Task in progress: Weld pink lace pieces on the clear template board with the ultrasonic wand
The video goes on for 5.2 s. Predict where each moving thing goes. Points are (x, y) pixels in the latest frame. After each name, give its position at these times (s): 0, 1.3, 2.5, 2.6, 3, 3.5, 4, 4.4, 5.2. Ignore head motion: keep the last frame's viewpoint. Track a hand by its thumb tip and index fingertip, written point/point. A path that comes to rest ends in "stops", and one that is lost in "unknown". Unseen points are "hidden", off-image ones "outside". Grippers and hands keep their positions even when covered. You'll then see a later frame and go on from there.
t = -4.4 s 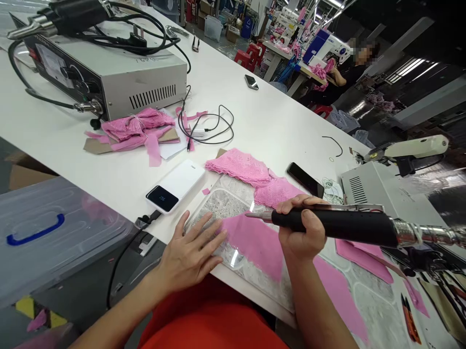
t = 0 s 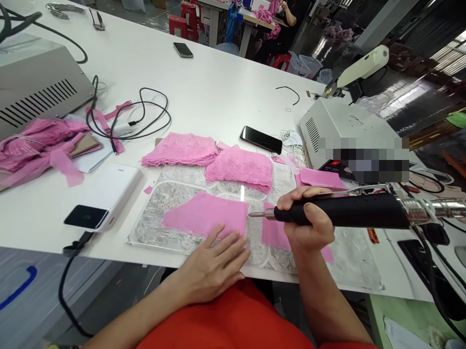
black ultrasonic welding wand: (341, 211) (341, 212) (366, 221) (382, 220) (377, 202) (443, 214) (373, 204) (368, 202) (391, 203)
left hand: (244, 271)/(250, 254) (243, 273)/(250, 254) (247, 276)/(255, 259) (251, 274)/(259, 259) (282, 249)/(282, 231) (284, 237)/(282, 219) stops
right hand: (305, 206)/(308, 197) (305, 208)/(306, 201) (326, 216)/(326, 208) (339, 213)/(339, 205) (338, 193)/(341, 188) (401, 197)/(404, 192) (341, 195)/(343, 188) (334, 193)/(337, 186) (354, 192)/(357, 187)

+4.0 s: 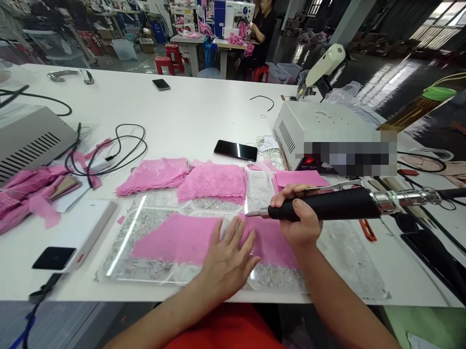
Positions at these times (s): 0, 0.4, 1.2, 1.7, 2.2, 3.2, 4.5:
black ultrasonic welding wand: (326, 207) (320, 205) (340, 203) (427, 233) (411, 230) outside outside
left hand: (260, 255)/(257, 232) (261, 254)/(257, 232) (260, 255)/(257, 233) (289, 252)/(289, 237) (289, 250)/(291, 233) (323, 294)/(322, 266) (332, 316)/(335, 288)
right hand: (296, 201)/(298, 193) (288, 199)/(291, 192) (304, 196)/(308, 190) (384, 220)/(384, 214) (372, 217)/(372, 209) (432, 249)/(431, 240) (436, 270)/(439, 263)

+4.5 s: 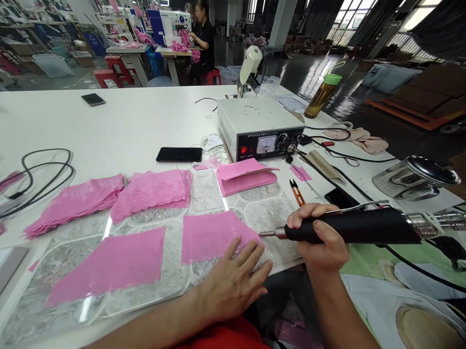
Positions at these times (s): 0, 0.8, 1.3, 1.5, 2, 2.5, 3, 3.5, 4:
black ultrasonic welding wand: (349, 228) (324, 221) (312, 213) (305, 210) (300, 209) (285, 205) (266, 200) stops
left hand: (269, 291)/(271, 263) (269, 294)/(272, 264) (271, 296)/(273, 265) (270, 295)/(272, 265) (270, 295)/(272, 266) (243, 283)/(245, 259) (196, 276)/(200, 256) stops
right hand: (316, 223)/(317, 217) (294, 217)/(296, 209) (284, 211)/(285, 203) (278, 209)/(279, 201) (273, 208)/(275, 201) (259, 202)/(262, 194) (243, 200)/(246, 194) stops

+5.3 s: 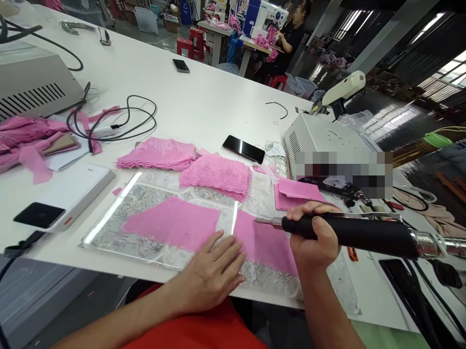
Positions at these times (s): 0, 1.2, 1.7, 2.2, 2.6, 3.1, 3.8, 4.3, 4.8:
black ultrasonic welding wand: (349, 233) (327, 235) (319, 234) (426, 274) (427, 295) (350, 277) stops
pink lined lace piece: (267, 244) (267, 244) (267, 244) (267, 244) (267, 244) (246, 228) (195, 224) (173, 227) (174, 225)
left hand: (242, 272)/(246, 256) (236, 274)/(241, 257) (236, 273)/(240, 256) (270, 295)/(272, 288) (292, 271)/(297, 266) (242, 198)/(247, 202) (158, 206)/(159, 208) (122, 227)/(128, 231) (127, 228)/(136, 231)
right hand: (311, 218)/(316, 213) (294, 227)/(295, 220) (287, 229)/(289, 223) (384, 245)/(385, 237) (397, 263)/(395, 259) (320, 285)/(313, 275) (217, 249)/(212, 249) (199, 252)/(190, 254) (203, 246)/(198, 249)

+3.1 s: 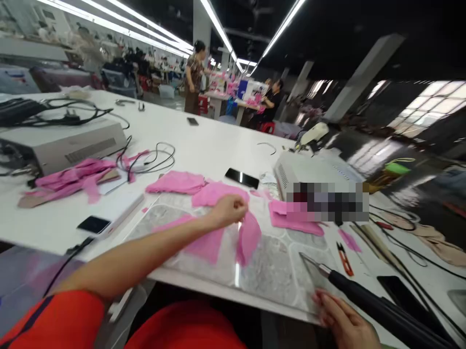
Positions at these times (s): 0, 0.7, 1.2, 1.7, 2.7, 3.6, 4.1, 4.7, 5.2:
pink lined lace piece: (200, 242) (200, 242) (193, 239) (185, 235) (176, 180) hidden hidden hidden hidden
pink lined lace piece: (248, 236) (206, 232) (189, 237) (190, 235) (179, 180) hidden hidden hidden hidden
sheer pink lace piece: hidden hidden hidden hidden (216, 194) (217, 193) (195, 237) (200, 241) (200, 241)
left hand: (243, 212)/(247, 215) (180, 218)/(181, 220) (151, 235)/(155, 239) (157, 235)/(160, 240) (181, 194)/(182, 195) (198, 188)/(199, 191) (169, 224)/(170, 228) (203, 206)/(201, 205) (198, 198)/(198, 202)
right hand: (318, 293)/(315, 290) (224, 256)/(220, 256) (210, 258)/(202, 261) (213, 253)/(209, 256) (214, 191)/(214, 192) (232, 201)/(227, 197) (210, 247)/(202, 247) (219, 202)/(219, 203) (209, 202)/(210, 197)

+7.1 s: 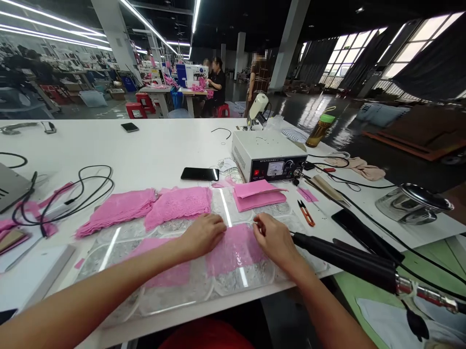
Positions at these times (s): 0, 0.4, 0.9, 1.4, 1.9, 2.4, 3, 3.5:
plain pink fabric piece: (257, 189) (257, 189) (259, 189) (259, 188) (258, 188) (256, 188) (253, 202) (243, 227)
left hand: (223, 231)/(224, 236) (253, 192)/(250, 188) (253, 195)/(250, 192) unknown
right hand: (258, 225)/(255, 224) (266, 202)/(262, 199) (265, 197)/(259, 194) (261, 200)/(254, 195) (261, 200)/(254, 194) (260, 201)/(253, 190) (255, 208)/(250, 202) (259, 227)/(249, 225)

